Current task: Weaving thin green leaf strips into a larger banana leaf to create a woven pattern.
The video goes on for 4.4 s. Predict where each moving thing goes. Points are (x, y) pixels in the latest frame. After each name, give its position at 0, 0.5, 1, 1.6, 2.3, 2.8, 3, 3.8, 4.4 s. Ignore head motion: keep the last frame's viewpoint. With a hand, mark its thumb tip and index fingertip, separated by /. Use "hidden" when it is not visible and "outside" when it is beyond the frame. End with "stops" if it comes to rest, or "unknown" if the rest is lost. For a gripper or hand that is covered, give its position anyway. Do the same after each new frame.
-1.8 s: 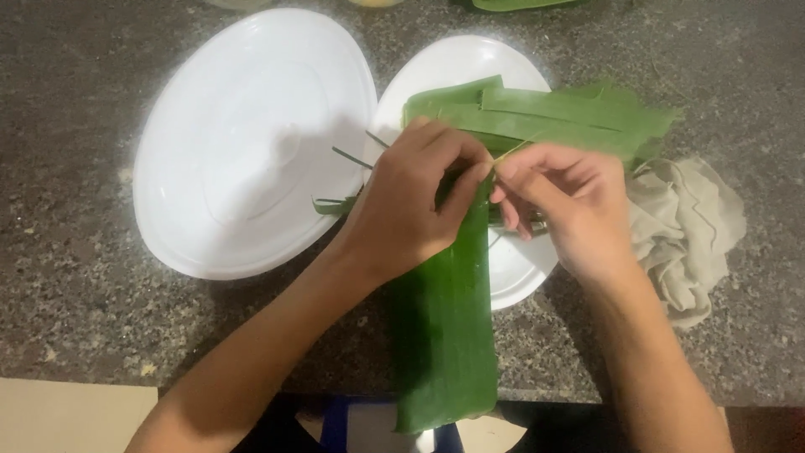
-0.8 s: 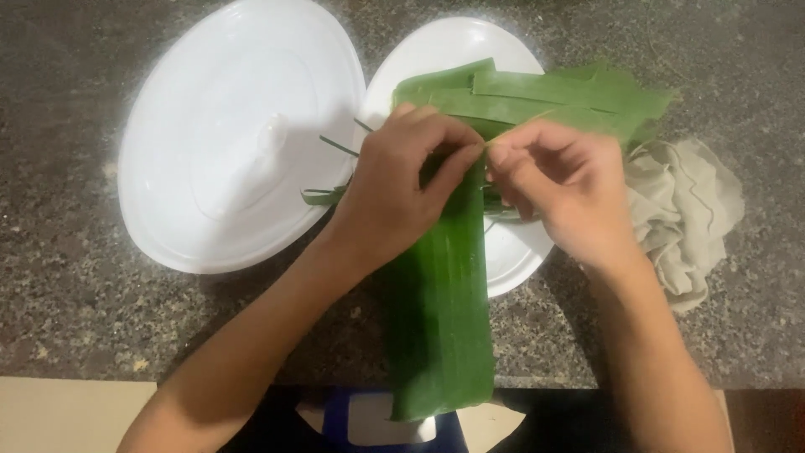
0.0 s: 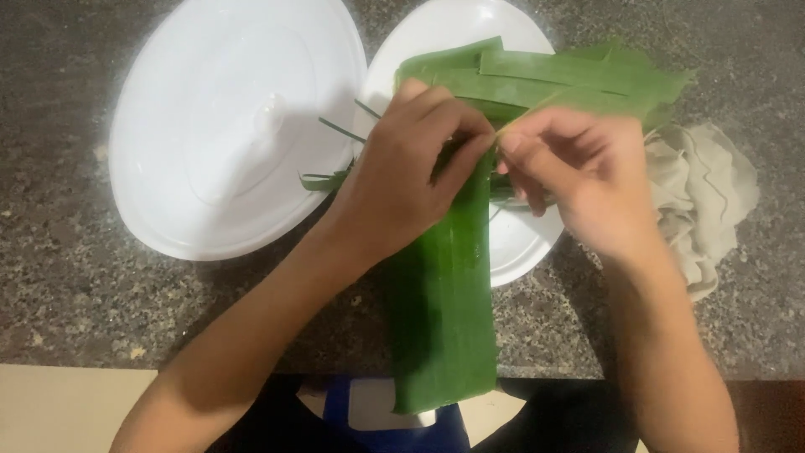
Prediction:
large banana leaf piece: (441, 277) (443, 278) (446, 279) (463, 266) (467, 265) (455, 272) (447, 272) (438, 265) (319, 171)
thin green leaf strip: hidden hidden hidden hidden hidden hidden hidden (478, 177) (598, 182)
left hand: (493, 141)/(483, 150) (493, 147)/(483, 159) (497, 150)/(490, 156) (494, 131)/(499, 130) (492, 131)/(497, 117) (476, 119)/(482, 86) (472, 119)/(479, 81) (457, 102)/(461, 69) outside
right hand: (507, 139)/(497, 165) (507, 145)/(503, 166) (510, 151)/(501, 170) (515, 124)/(499, 142) (520, 120)/(503, 135) (482, 162)/(490, 153) (482, 164)/(489, 156) (485, 188)/(490, 179) (793, 105)/outside

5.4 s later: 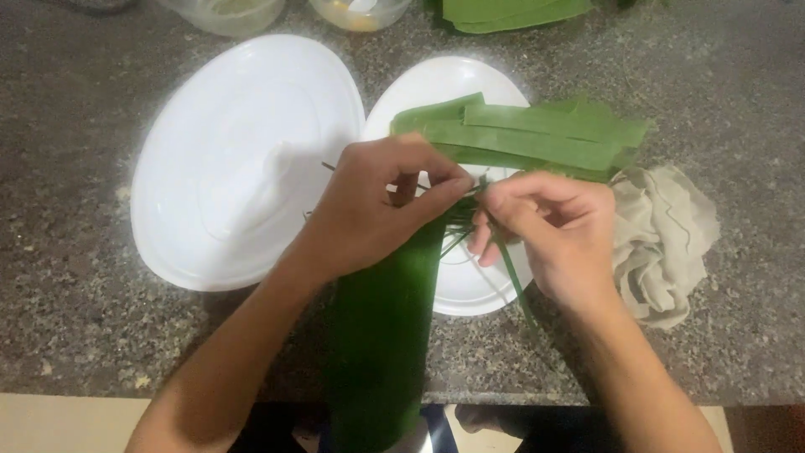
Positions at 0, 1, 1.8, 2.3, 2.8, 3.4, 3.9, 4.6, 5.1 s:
large banana leaf piece: (381, 321) (377, 324) (385, 336) (385, 335) (375, 337) (375, 330) (384, 335) (384, 330) (385, 324)
thin green leaf strip: (511, 271) (484, 268) (488, 299) (480, 296) (476, 307) (474, 309) (467, 305) (451, 307) (442, 303)
left hand: (467, 184)/(473, 185) (466, 196)/(458, 208) (447, 207)/(433, 233) (453, 192)/(450, 224) (455, 204)/(448, 233) (453, 212)/(450, 241) (465, 210)/(458, 234) (468, 209)/(462, 233) (465, 196)/(472, 213)
right hand: (491, 201)/(479, 205) (474, 205)/(470, 196) (469, 215)/(463, 212) (467, 205)/(460, 209) (467, 222)/(470, 216) (471, 227)/(469, 219) (478, 223)/(478, 220) (489, 219)/(484, 212) (496, 215)/(491, 208)

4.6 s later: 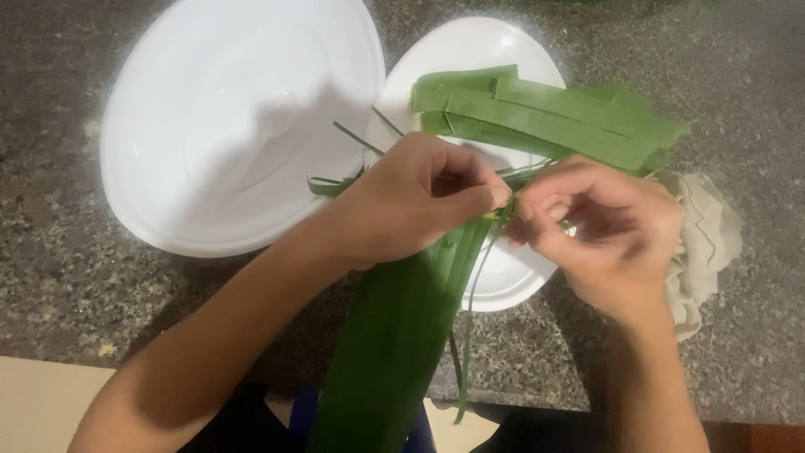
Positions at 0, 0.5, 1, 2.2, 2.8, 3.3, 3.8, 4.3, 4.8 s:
large banana leaf piece: (394, 325) (396, 319) (396, 321) (365, 284) (429, 185) (350, 235) (317, 224) (295, 212) (314, 237)
thin green leaf strip: (470, 306) (462, 301) (467, 303) (689, 210) (597, 228) (565, 245) (576, 195) (507, 196) hidden
left hand: (505, 199)/(493, 226) (507, 185)/(507, 205) (513, 198)/(514, 217) (453, 128)/(452, 153) outside outside/(348, 9) outside outside outside
right hand: (524, 213)/(520, 205) (533, 210)/(530, 202) (531, 206)/(530, 202) outside (716, 159)/(720, 188) (726, 147)/(704, 187) outside/(727, 170) (594, 176)/(598, 185) (594, 187)/(599, 191)

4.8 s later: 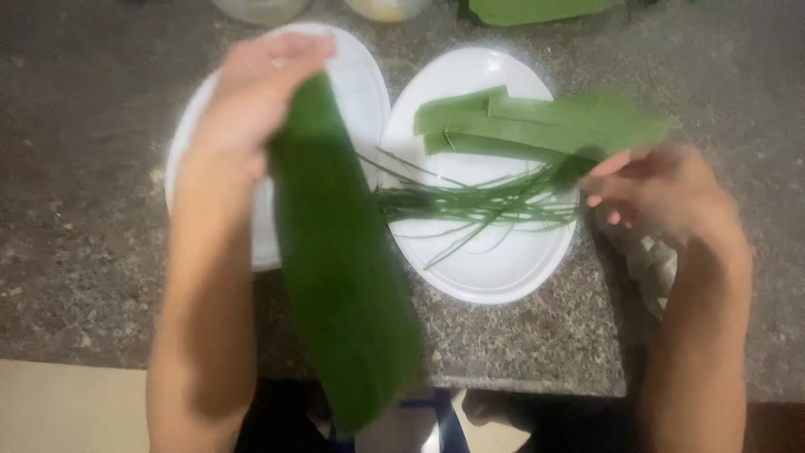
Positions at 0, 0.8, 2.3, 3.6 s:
large banana leaf piece: (340, 249) (448, 301) (453, 312) (457, 294)
left hand: (333, 50)/(336, 42) (512, 175)/(511, 155) (494, 207)/(497, 208) (500, 184)/(499, 193)
right hand: (586, 186)/(591, 189) (509, 211)/(500, 223) (519, 205)/(510, 216) (512, 194)/(505, 214)

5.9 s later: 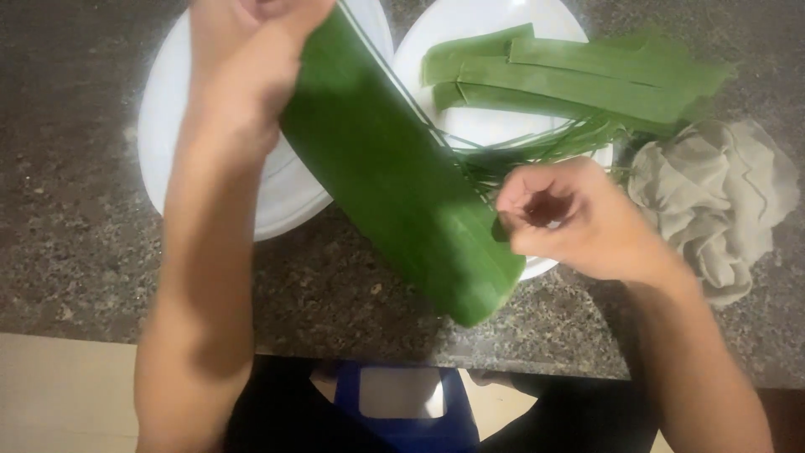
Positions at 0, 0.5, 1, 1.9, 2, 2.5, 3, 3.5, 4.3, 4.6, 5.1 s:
large banana leaf piece: (396, 170) (379, 158) (373, 194) (412, 252) (433, 262) (480, 280) (489, 274) (468, 303) (454, 303) (474, 285) (468, 296)
thin green leaf strip: (421, 113) (417, 112) (449, 153) hidden hidden hidden hidden hidden hidden hidden hidden
thin pale leaf fiber: hidden hidden hidden hidden hidden hidden (594, 98) (567, 159) (567, 163) (554, 167) (552, 179)
left hand: outside outside (340, 28)/(339, 43) (442, 79)/(436, 105) (478, 108)/(472, 119) (525, 136)/(528, 148) (515, 143)/(517, 141) (528, 189)/(520, 200) (541, 217)/(533, 220) (533, 220)/(529, 209) (542, 237)/(540, 232)
right hand: (511, 234)/(516, 242) (545, 246)/(541, 250) (591, 204)/(573, 210) (590, 122)/(566, 143) (544, 150)/(521, 160) (516, 163)/(510, 183) (545, 144)/(531, 142) (537, 162)/(538, 180) (548, 158)/(546, 181) (581, 145)/(573, 164) (572, 148)/(567, 174)

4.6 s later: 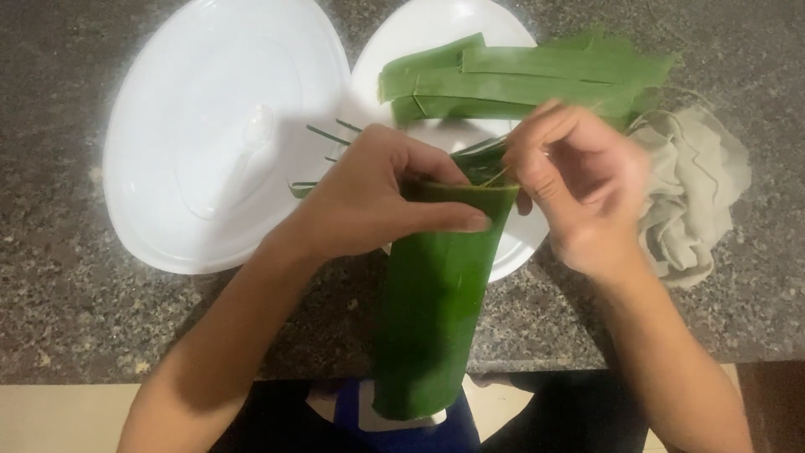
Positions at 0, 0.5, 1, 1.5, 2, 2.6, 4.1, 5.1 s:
large banana leaf piece: (434, 296) (428, 306) (426, 315) (420, 320) (453, 311) (438, 318) (441, 301) (434, 297)
thin pale leaf fiber: (501, 174) (499, 186) (523, 166) (549, 144) (577, 120) (603, 96) hidden hidden
left hand: (482, 228)/(481, 217) (491, 244)/(493, 238) (501, 262)/(499, 255) (502, 262)/(488, 261) (503, 234)/(510, 233) (510, 261)/(508, 257) (493, 225)/(492, 233) (469, 169)/(475, 166)
right hand: (524, 151)/(517, 170) (515, 155)/(511, 180) (517, 151)/(514, 177) (520, 146)/(514, 172) (540, 128)/(538, 155) (546, 128)/(547, 155) (643, 56)/(611, 81) (487, 175)/(477, 188)

